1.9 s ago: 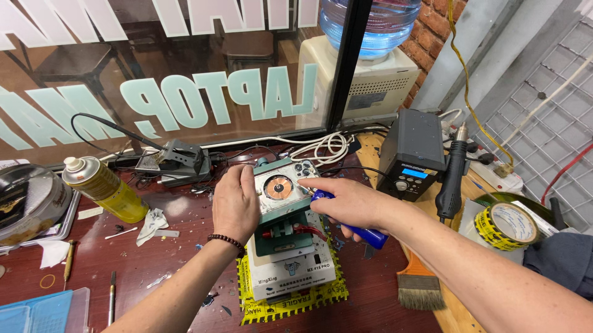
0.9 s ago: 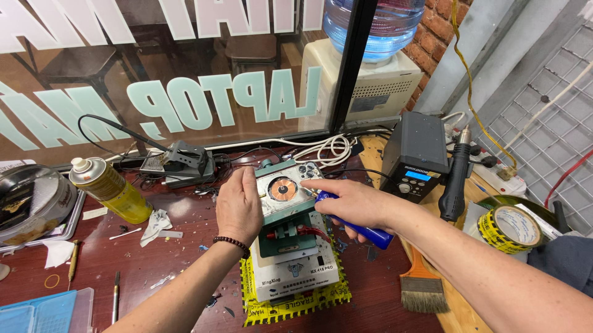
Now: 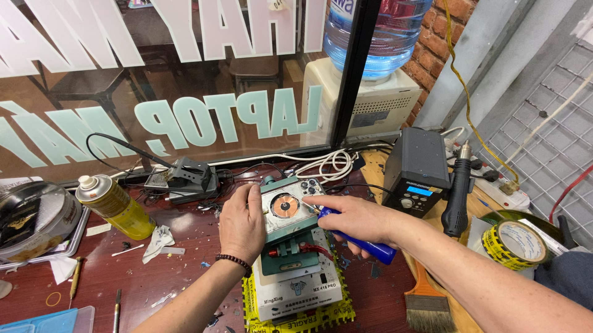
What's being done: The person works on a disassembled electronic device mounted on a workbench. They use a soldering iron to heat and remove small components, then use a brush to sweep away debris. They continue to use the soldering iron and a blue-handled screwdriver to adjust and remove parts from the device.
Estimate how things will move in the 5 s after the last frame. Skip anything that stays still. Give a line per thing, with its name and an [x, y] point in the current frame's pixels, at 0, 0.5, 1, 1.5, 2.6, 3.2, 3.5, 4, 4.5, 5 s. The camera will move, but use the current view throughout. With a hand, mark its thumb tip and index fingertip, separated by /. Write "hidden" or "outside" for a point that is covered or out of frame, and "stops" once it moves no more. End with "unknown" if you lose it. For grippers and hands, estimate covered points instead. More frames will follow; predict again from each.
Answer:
blue-handled screwdriver tool: [354, 233] [352, 235] [349, 237] [351, 235] [361, 218] [369, 197] [358, 198] [348, 201] [358, 208] [377, 250]
left hand: [255, 186]/[256, 186] [254, 187]/[255, 188] [253, 185]/[255, 187] [253, 185]/[256, 187] [246, 199]/[245, 181] [249, 205]/[246, 185] [248, 210]/[240, 188] [244, 211]/[237, 190] [245, 204]/[243, 188] [280, 245]/[281, 243]
right hand: [324, 226]/[302, 199] [320, 227]/[299, 200] [318, 231]/[295, 203] [319, 228]/[297, 201] [325, 216]/[307, 196] [338, 202]/[310, 189] [329, 207]/[297, 194] [315, 213]/[284, 200] [323, 210]/[294, 191] [350, 254]/[311, 232]

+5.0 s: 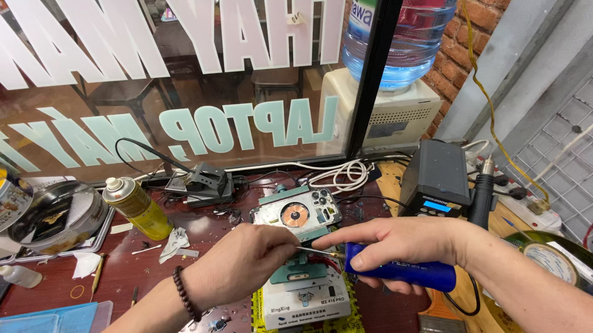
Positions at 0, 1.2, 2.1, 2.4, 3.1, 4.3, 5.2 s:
blue-handled screwdriver tool: [389, 265] [318, 265] [261, 282] [288, 294] [381, 285] [363, 271] [414, 208]
left hand: [290, 253]/[291, 252] [225, 184]/[244, 193] [241, 190]/[247, 191] [227, 195]/[230, 197] [345, 229]/[314, 179] [343, 225]/[315, 191] [342, 231]/[293, 182]
right hand: [360, 267]/[322, 242] [278, 254]/[270, 220] [235, 257]/[251, 226] [254, 272]/[261, 235] [351, 251]/[354, 227] [338, 237]/[344, 213] [375, 210]/[352, 194]

